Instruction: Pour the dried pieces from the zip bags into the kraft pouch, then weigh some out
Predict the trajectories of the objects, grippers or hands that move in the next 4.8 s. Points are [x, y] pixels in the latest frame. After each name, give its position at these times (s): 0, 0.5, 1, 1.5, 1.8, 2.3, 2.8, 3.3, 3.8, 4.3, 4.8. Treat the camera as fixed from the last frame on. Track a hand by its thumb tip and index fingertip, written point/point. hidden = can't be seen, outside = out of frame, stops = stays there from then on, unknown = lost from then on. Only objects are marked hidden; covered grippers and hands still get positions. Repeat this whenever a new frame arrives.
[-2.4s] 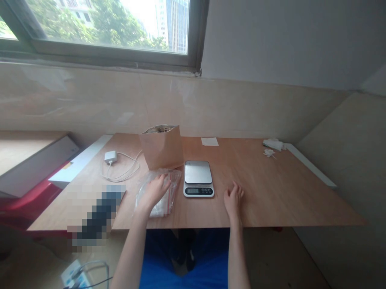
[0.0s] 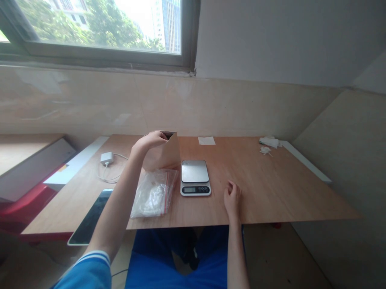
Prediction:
small cluster of tan dried pieces: hidden hidden [174, 131] [193, 157] [199, 166] [194, 164] stops

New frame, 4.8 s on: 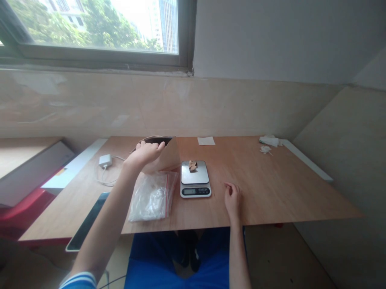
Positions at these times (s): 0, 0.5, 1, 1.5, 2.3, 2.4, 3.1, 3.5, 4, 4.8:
bunch of brown dried slices: hidden hidden hidden hidden [155, 142] [154, 141] [194, 174] [193, 176] stops
left hand: [159, 148]/[160, 150] [164, 145]/[163, 145] [160, 149]/[163, 147] [162, 147]/[163, 151] [162, 143]/[162, 141] [161, 140]/[162, 138] [196, 176]/[197, 178] [196, 179]/[197, 181] [156, 130]/[157, 127] [161, 153]/[167, 153]

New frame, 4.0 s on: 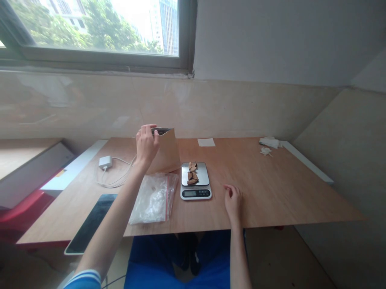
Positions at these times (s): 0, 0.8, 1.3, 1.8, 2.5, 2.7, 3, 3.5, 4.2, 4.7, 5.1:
kraft paper pouch: [163, 152] [164, 161] [163, 160] [162, 158] [161, 155] [157, 151] [157, 151] [157, 151] [157, 151] [161, 154] [163, 171]
dark dried pieces: hidden hidden hidden hidden [154, 138] [169, 142] [192, 170] [199, 177] [223, 183] stops
left hand: [156, 132]/[158, 129] [161, 154]/[168, 155] [163, 151]/[166, 154] [163, 146]/[159, 154] [158, 135]/[162, 133] [167, 141]/[171, 138] [191, 165]/[191, 163] [192, 176]/[192, 175] [140, 150]/[142, 141] [154, 143]/[158, 144] [159, 182]/[166, 181]
right hand: [228, 189]/[224, 187] [228, 189]/[224, 187] [228, 189]/[223, 187] [228, 189]/[223, 187] [228, 189]/[223, 187] [228, 189]/[223, 186] [213, 183]/[209, 178] [200, 182]/[203, 174] [223, 184]/[224, 182] stops

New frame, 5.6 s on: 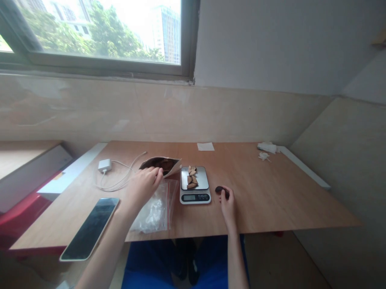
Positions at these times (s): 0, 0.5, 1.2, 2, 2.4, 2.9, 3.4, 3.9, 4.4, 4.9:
left hand: [162, 171]/[161, 177] [152, 179]/[159, 175] [151, 177]/[151, 172] [160, 174]/[160, 171] [159, 174]/[159, 171] [157, 175]/[157, 172] [159, 177]/[160, 174] [160, 180]/[161, 176] [164, 184]/[166, 179] [160, 175]/[162, 171]
right hand: [224, 190]/[222, 187] [224, 191]/[223, 187] [163, 192]/[153, 183] [165, 175]/[159, 170] [170, 178]/[165, 174] [175, 183]/[175, 177] [177, 189]/[173, 183] [176, 188]/[164, 184] [164, 180]/[162, 174] [166, 184]/[166, 176]

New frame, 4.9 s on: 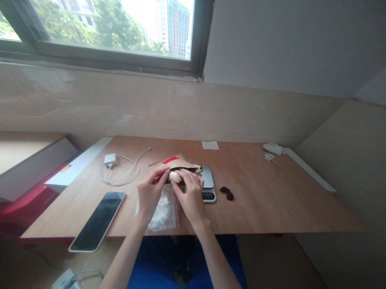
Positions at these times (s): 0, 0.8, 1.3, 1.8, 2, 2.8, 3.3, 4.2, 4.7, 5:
kraft paper pouch: [174, 166] [164, 150] stops
dark dried pieces: [227, 193] [227, 193] [227, 193] [226, 196] [227, 196] [227, 176] stops
pale oval dried slice: [175, 177] [207, 173] [206, 178] stops
clear zip bag with red seal: hidden hidden [159, 201] [159, 201] [159, 201] [161, 200] [160, 195] [183, 193] [176, 185] [176, 186]
left hand: [168, 173]/[169, 169] [154, 165]/[150, 157] [174, 194]/[175, 185] [174, 195]/[175, 187] [174, 194]/[175, 187] [167, 191]/[171, 186] [153, 193]/[158, 184] [179, 188]/[185, 180] [168, 171]/[171, 167] [168, 173]/[173, 170]
right hand: [174, 181]/[174, 174] [207, 174]/[206, 172] [224, 189]/[223, 180] [228, 195]/[224, 190] [229, 195]/[225, 191] [216, 184]/[213, 180] [163, 200]/[163, 198] [196, 189]/[196, 196] [207, 175]/[207, 169] [204, 176]/[206, 173]

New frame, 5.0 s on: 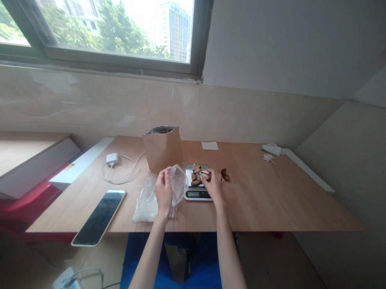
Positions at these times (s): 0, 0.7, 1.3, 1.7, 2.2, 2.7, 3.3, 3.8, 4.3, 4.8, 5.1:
small cluster of tan dried pieces: [197, 168] [197, 168] [197, 168] [197, 168] [196, 171] [195, 165] [178, 179] [184, 174] [187, 182] [188, 183] [191, 187]
bunch of brown dried slices: [196, 180] [196, 179] [195, 179] [183, 179] [177, 188] [177, 187] [176, 184] [182, 179] [189, 188] [196, 187] [193, 195]
pale oval dried slice: [205, 175] [173, 194] [176, 193] [178, 194] hidden hidden hidden hidden [195, 194] [202, 195] [202, 196]
clear zip bag with red seal: [176, 184] [174, 187] [177, 187] [178, 188] [179, 187] [178, 187] [178, 184] [182, 177] [188, 185] [191, 187] [194, 190]
left hand: [167, 171]/[172, 169] [163, 173]/[168, 171] [166, 173]/[171, 171] [170, 174]/[175, 172] [165, 175]/[170, 173] [165, 175]/[169, 173] [163, 178]/[166, 174] [170, 177]/[173, 170] [182, 182]/[181, 177] [174, 178]/[174, 183] [183, 182]/[185, 176]
right hand: [203, 176]/[205, 172] [194, 182]/[193, 174] [197, 180]/[196, 177] [184, 184]/[181, 175] [194, 173]/[192, 165] [193, 166]/[192, 159] [187, 184]/[191, 171] [192, 180]/[190, 173] [196, 181]/[191, 178] [207, 177]/[200, 178] [209, 177]/[198, 180]

